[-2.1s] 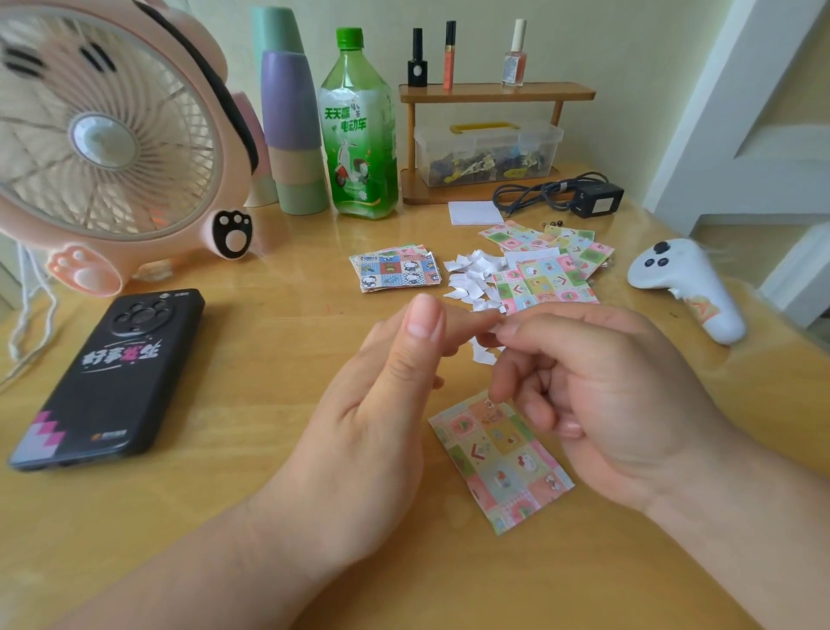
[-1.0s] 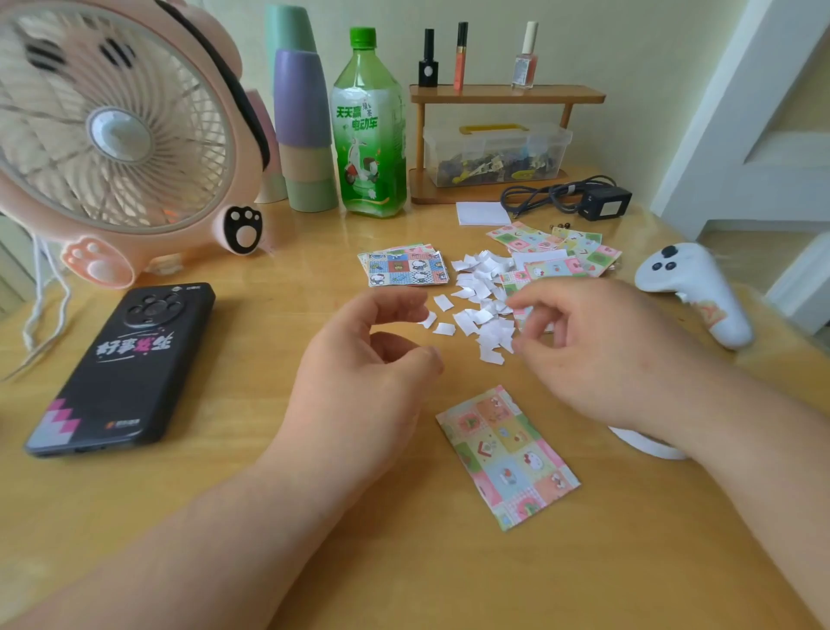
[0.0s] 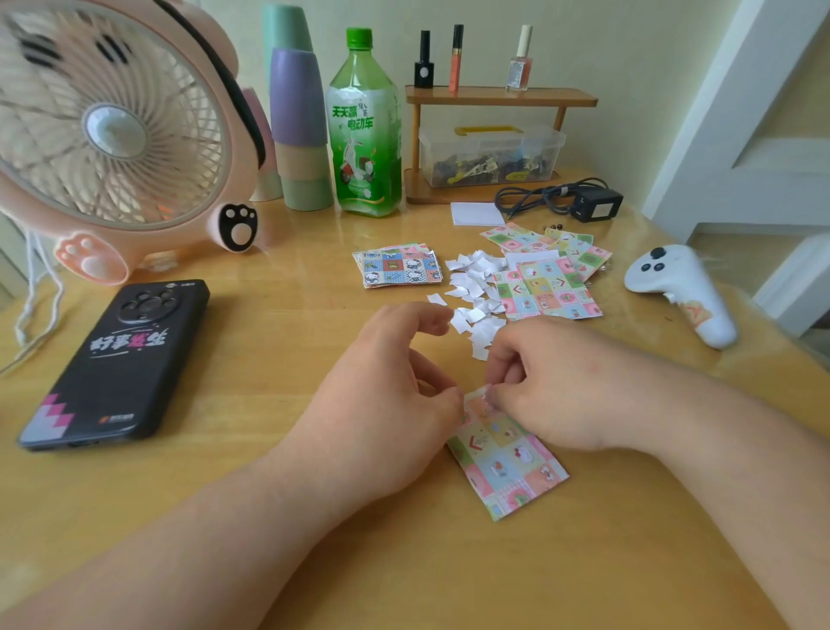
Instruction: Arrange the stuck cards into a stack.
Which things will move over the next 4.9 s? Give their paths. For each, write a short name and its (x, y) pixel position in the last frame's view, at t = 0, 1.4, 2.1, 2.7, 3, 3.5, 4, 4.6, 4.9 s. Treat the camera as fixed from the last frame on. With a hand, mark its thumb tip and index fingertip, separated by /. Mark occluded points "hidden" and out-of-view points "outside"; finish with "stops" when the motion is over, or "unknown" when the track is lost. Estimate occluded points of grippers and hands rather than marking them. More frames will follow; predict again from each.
pink and green patterned card: (503, 452) (476, 322) (515, 336) (520, 334) (516, 334) (515, 331) (518, 337) (489, 337) (501, 383)
left hand: (457, 391)/(460, 316) (432, 362)/(412, 302) (468, 376)/(460, 299) (470, 357)/(476, 307) (475, 351)/(486, 312) (454, 369)/(494, 318) (482, 348)/(496, 330) (462, 343)/(458, 349) (482, 375)/(462, 282)
right hand: (484, 383)/(486, 388) (493, 342)/(470, 331) (499, 342)/(486, 359) (497, 336)/(507, 361) (501, 336)/(505, 354) (504, 329)/(524, 347) (509, 343)/(515, 372) (535, 269)/(534, 304) (485, 373)/(500, 376)

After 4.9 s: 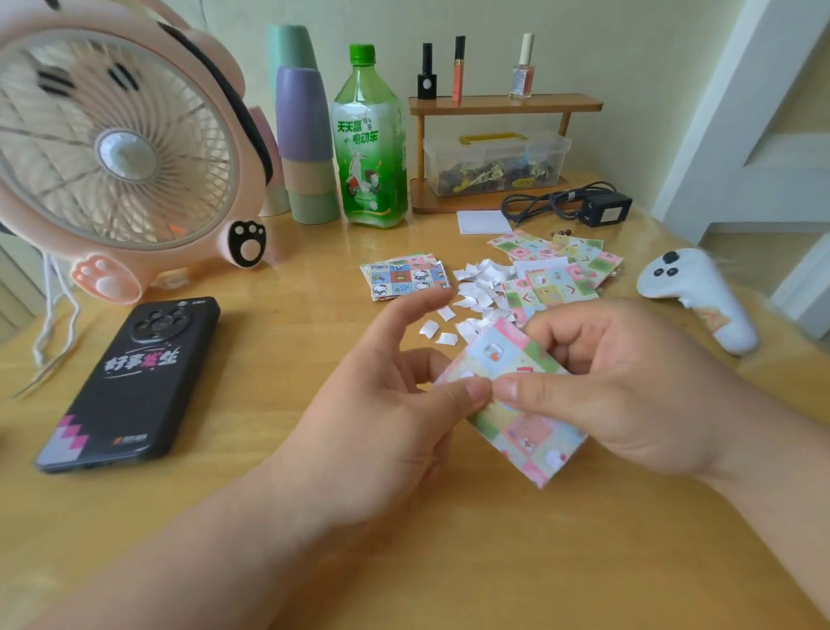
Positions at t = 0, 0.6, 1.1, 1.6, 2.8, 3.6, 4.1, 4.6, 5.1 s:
pink and green patterned card: (512, 400) (515, 387) (476, 403) (470, 363) (432, 359) (347, 335) (352, 339) stops
blue checkered cartoon card with white back: (409, 278) (409, 278) (409, 278) (409, 278) (409, 278) (402, 273) (398, 273) (402, 277) (465, 179)
white-backed card: hidden hidden hidden hidden hidden hidden hidden (391, 277) (471, 145)
left hand: (493, 391)/(470, 295) (477, 391)/(446, 268) (399, 365)/(423, 342) (448, 372)/(448, 334) (436, 344)/(437, 354) (352, 320)/(354, 312) (360, 323)/(363, 316) (363, 326)/(363, 317) (364, 328)/(355, 304)
right hand: (495, 389)/(511, 390) (497, 388)/(566, 407) (507, 360)/(466, 370) (548, 353)/(510, 274) (472, 360)/(493, 385) (397, 289)/(398, 281) (396, 281)/(395, 285) (407, 272)/(427, 300) (494, 155)/(494, 172)

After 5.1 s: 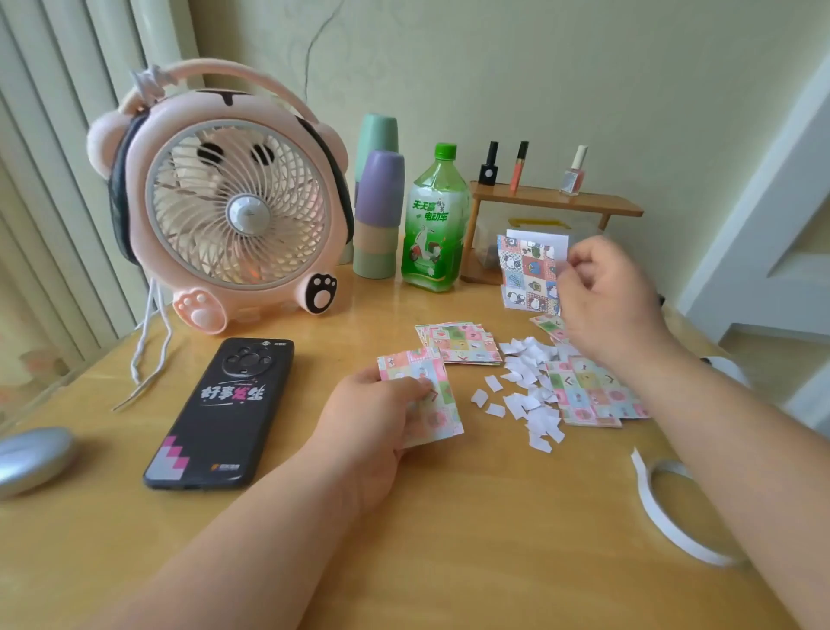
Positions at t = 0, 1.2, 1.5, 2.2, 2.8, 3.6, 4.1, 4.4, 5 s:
pink and green patterned card: (421, 397) (486, 473) (475, 446) (451, 399) (421, 382) (414, 377) (448, 396) (463, 427) (463, 417)
blue checkered cartoon card with white back: (532, 275) (535, 425) (549, 420) (528, 438) (579, 414) (520, 399) (586, 398) (587, 410) (542, 452)
white-backed card: (542, 249) hidden hidden hidden (477, 419) (486, 413) (510, 435) (510, 435) hidden
left hand: (432, 393)/(423, 369) (507, 418)/(515, 424) (478, 380)/(506, 405) (518, 449)/(459, 376) (490, 419)/(412, 340) (423, 384)/(423, 341) (474, 409)/(466, 369) (502, 420)/(507, 398) (529, 437)/(518, 401)
right hand: (561, 261)/(559, 275) (559, 450)/(530, 445) (556, 434)/(528, 425) (542, 468)/(529, 465) (560, 437)/(545, 422) (521, 407)/(542, 428) (576, 397)/(604, 415) (567, 442)/(599, 443) (527, 430)/(550, 404)

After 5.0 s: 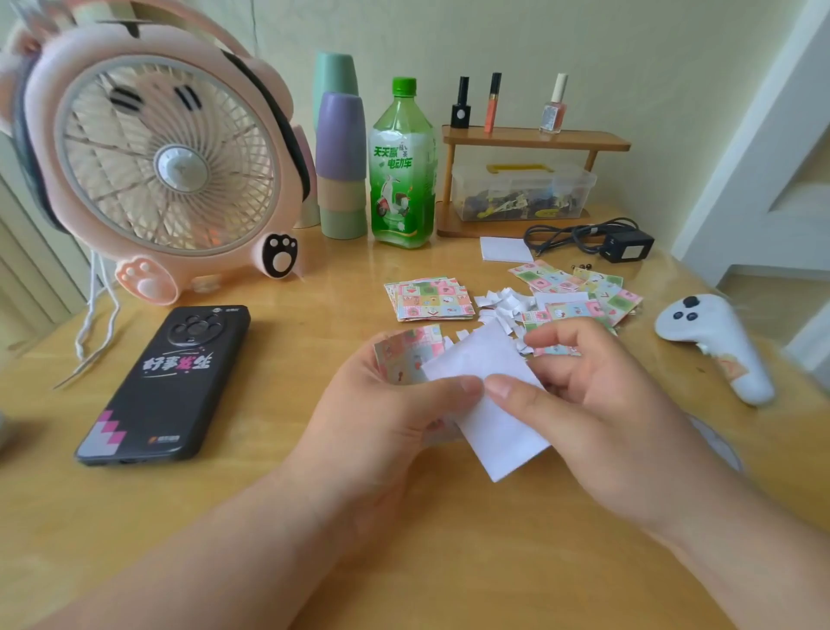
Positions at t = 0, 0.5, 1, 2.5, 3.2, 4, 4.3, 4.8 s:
pink and green patterned card: (415, 370) (434, 395) (463, 402) (491, 453) (498, 472) hidden hidden hidden
blue checkered cartoon card with white back: (494, 400) (507, 423) (526, 420) (547, 438) (552, 443) (519, 421) (522, 401) (528, 415)
left hand: (484, 387)/(476, 350) (452, 373)/(465, 371) (469, 387)/(486, 320) (500, 404)/(508, 348) (499, 409)/(511, 352) (471, 382)/(476, 346) (485, 372)/(490, 344) (485, 377)/(493, 354)
right hand: (476, 377)/(508, 349) (518, 400)/(491, 393) (525, 394)/(512, 388) (541, 396)/(508, 393) (534, 395)/(531, 400) (517, 388)/(524, 403) (518, 346)/(539, 387) (525, 360)/(526, 369)

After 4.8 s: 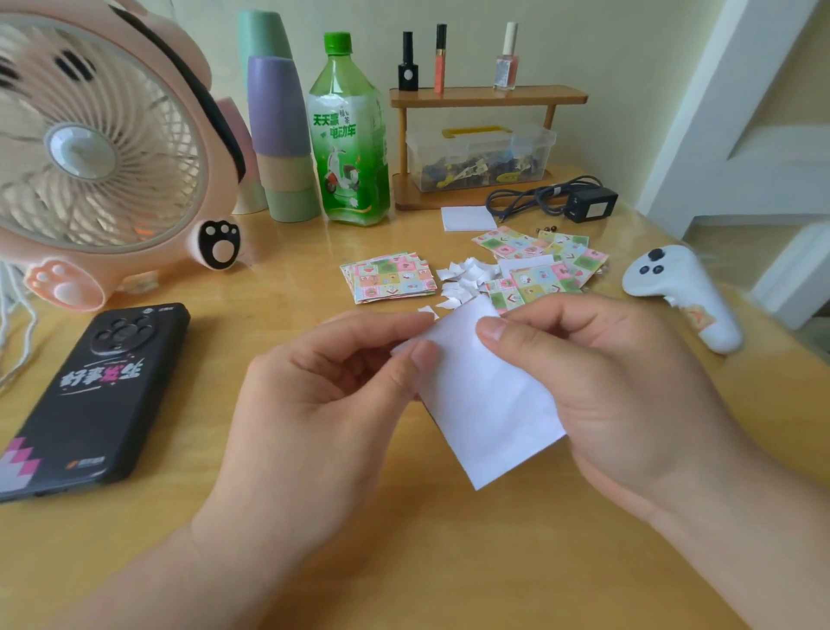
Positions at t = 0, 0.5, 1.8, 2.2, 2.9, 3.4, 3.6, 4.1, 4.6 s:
blue checkered cartoon card with white back: (485, 392) (472, 403) (482, 376) (493, 380) (488, 380) (489, 396) (483, 412) (478, 415) (471, 409)
left hand: (434, 355)/(442, 328) (448, 353)/(449, 323) (455, 382)/(437, 392) (492, 383)/(466, 391) (461, 374)/(464, 371) (466, 364)/(475, 381) (459, 369)/(447, 402) (461, 355)/(433, 412) (481, 378)/(472, 391)
right hand: (478, 332)/(482, 341) (465, 345)/(478, 357) (491, 319)/(488, 336) (512, 306)/(491, 320) (498, 320)/(496, 337) (492, 322)/(491, 342) (475, 332)/(476, 344) (453, 353)/(478, 364) (468, 355)/(469, 350)

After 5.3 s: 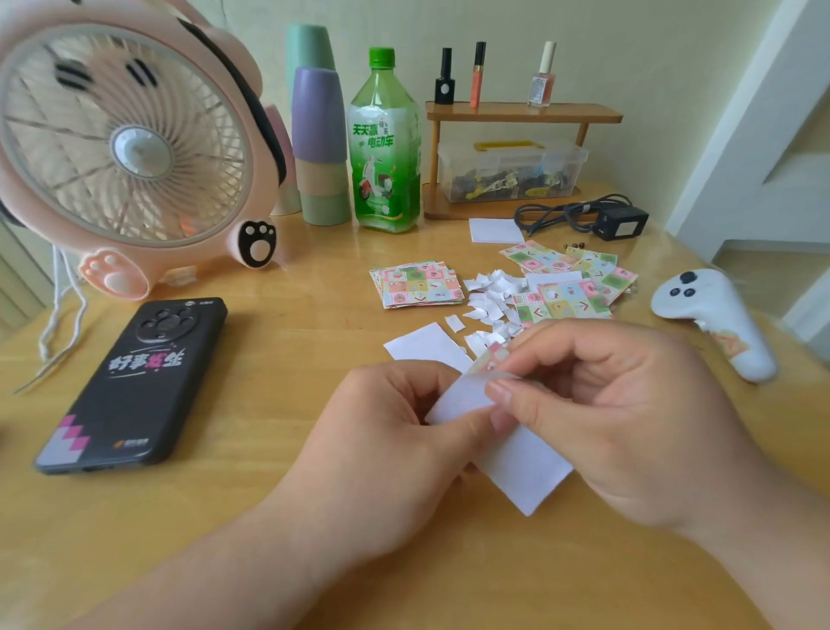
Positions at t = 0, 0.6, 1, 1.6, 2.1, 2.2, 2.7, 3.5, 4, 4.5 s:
blue checkered cartoon card with white back: (510, 433) (542, 473) (512, 427) (468, 344) (481, 355) (484, 357) (498, 368) (581, 283) (572, 303) (572, 303)
white tape roll: hidden hidden hidden hidden (688, 452) (688, 452) (688, 452) (688, 452) (692, 442) (615, 399)
left hand: (522, 404)/(485, 435) (530, 441)/(506, 483) (493, 342)/(459, 449) (413, 293)/(448, 366) (467, 368)/(446, 353) (473, 386)/(455, 376) (420, 356)/(431, 339) (406, 298)/(420, 346) (436, 331)/(433, 363) (488, 360)/(473, 364)
right hand: (499, 388)/(495, 369) (482, 384)/(506, 413) (485, 365)/(551, 420) (512, 359)/(498, 355) (528, 351)/(535, 371) (531, 339)/(538, 361) (559, 350)/(536, 356) (616, 287)/(613, 274) (588, 415)/(620, 401) (568, 361)/(568, 355)

